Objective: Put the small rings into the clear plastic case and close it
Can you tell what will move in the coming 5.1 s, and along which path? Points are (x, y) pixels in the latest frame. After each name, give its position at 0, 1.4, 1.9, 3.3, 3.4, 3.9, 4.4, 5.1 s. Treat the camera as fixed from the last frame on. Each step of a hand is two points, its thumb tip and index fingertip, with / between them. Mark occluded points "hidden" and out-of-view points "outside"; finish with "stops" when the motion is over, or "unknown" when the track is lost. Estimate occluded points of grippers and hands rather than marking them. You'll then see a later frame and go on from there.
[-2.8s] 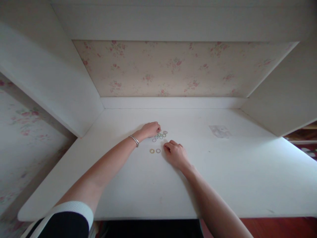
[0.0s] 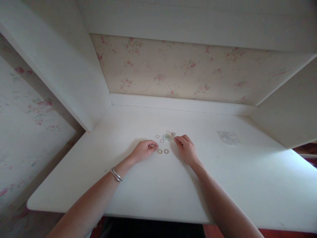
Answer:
light blue small ring: (174, 138) (174, 151) (174, 151) hidden hidden hidden hidden hidden
blue small ring: hidden (166, 137) (165, 137) (172, 152) (172, 152) (172, 152) (172, 152) hidden
blue small ring: hidden hidden hidden hidden hidden (170, 138) (169, 138) (172, 151)
left hand: (158, 147)/(159, 148) (163, 141)/(163, 141) (165, 137)/(164, 137) (173, 145)/(172, 146) (169, 141)/(169, 141) (160, 146)/(160, 147) stops
right hand: (177, 140)/(174, 140) (184, 146)/(180, 147) (185, 146)/(182, 147) (184, 147)/(181, 147) (184, 147)/(180, 147) (171, 140)/(170, 140) (170, 139)/(169, 141) (176, 152)/(172, 154)

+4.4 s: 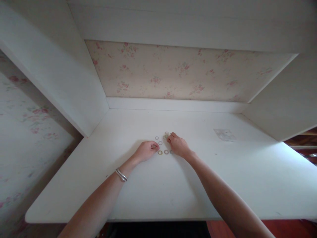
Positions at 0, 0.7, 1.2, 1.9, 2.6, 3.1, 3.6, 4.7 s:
blue small ring: (168, 139) (172, 152) stops
blue-gray small ring: (160, 143) (160, 143) (161, 143) (171, 149) (173, 155) stops
left hand: (159, 148)/(160, 148) (159, 148)/(160, 148) (162, 145)/(163, 146) (173, 149)/(172, 150) (161, 144)/(161, 145) (154, 143)/(155, 144) stops
right hand: (169, 140)/(169, 142) (176, 153)/(172, 154) (184, 148)/(180, 148) (187, 147)/(182, 145) (183, 149)/(179, 150) (176, 137)/(173, 138) (172, 135)/(170, 134) (179, 148)/(176, 149)

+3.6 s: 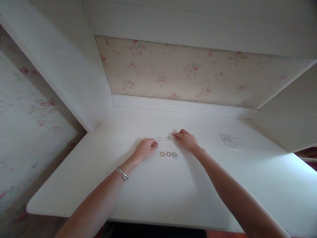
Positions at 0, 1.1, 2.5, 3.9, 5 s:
right hand: (176, 137)/(174, 136) (183, 151)/(179, 152) (179, 156)/(176, 156) (178, 152)/(176, 153) (179, 157)/(175, 155)

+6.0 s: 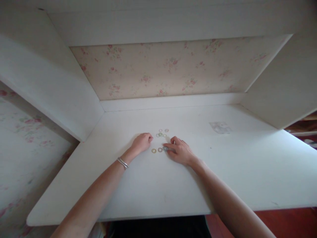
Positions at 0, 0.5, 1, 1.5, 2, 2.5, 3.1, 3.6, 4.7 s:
gray small ring: (152, 138) (166, 148) stops
pink small ring: (166, 130) (166, 130) (166, 130) (166, 131) (168, 132) (173, 143) (160, 150) stops
left hand: (152, 138)/(152, 140) (166, 148)/(167, 150) (154, 141)/(155, 141) (151, 144)/(152, 144) (150, 144)/(152, 144) (151, 144)/(152, 144) (151, 143)/(152, 144) (150, 144)/(152, 144) (156, 131)/(157, 133)
right hand: (170, 151)/(164, 145) (175, 146)/(171, 140) (175, 144)/(171, 140) (167, 132)/(166, 132) (169, 132)/(168, 133) (174, 143)/(172, 144) (162, 151)/(160, 151) (163, 150)/(160, 150) (178, 141)/(176, 142)

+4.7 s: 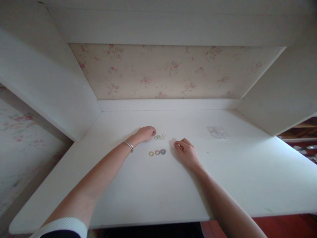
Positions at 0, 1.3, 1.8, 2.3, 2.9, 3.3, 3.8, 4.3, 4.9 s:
pale yellow small ring: (156, 133) (159, 152) (159, 152) hidden hidden hidden hidden hidden hidden
pale yellow small ring: (163, 135) (164, 135) (169, 140) (156, 153) stops
yellow small ring: (162, 138) (162, 138) (162, 138) (162, 138) (162, 138) (164, 141) (163, 140) (163, 137) (152, 149)
left hand: (154, 134)/(155, 135) (144, 147)/(146, 147) (144, 149)/(147, 149) (144, 148)/(146, 149) (153, 147)/(155, 147) (165, 142)/(164, 143) (164, 141)/(163, 143) (163, 138)/(163, 139) (151, 149)/(152, 150)
right hand: (176, 144)/(174, 145) (169, 138)/(164, 136) (170, 140)/(169, 142) (157, 154)/(155, 154) (172, 141)/(171, 142) stops

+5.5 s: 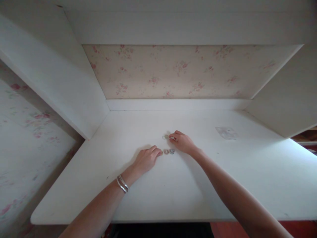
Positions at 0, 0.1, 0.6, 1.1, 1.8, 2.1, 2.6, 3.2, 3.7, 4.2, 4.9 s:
pale green small ring: (168, 137) (168, 137) (166, 137) (179, 148) (178, 150) (178, 150) (178, 150) (178, 150) (178, 150) (178, 150) hidden
pale green small ring: (164, 137) (164, 137) (164, 137) (164, 137) (163, 138) (163, 138) (178, 148) (178, 151) (178, 151) (178, 151) hidden
golden yellow small ring: hidden hidden hidden (167, 137) (167, 137) (167, 137) (167, 137) (167, 137) (167, 137) (171, 136) (161, 152)
left hand: (160, 154)/(161, 154) (160, 154)/(161, 154) (158, 150)/(158, 151) (157, 145)/(157, 146) (164, 139)/(163, 140) (163, 140)/(164, 141) (177, 148)/(178, 150) (166, 143)/(166, 146) (155, 145)/(156, 146) stops
right hand: (171, 139)/(169, 139) (169, 139)/(168, 139) (168, 136)/(167, 138) (182, 148)/(179, 149) (187, 147)/(184, 149) (188, 147)/(184, 148) (188, 147)/(184, 148) (186, 147)/(183, 148) (169, 138)/(166, 138) (172, 137)/(169, 138) (166, 151)/(163, 152)

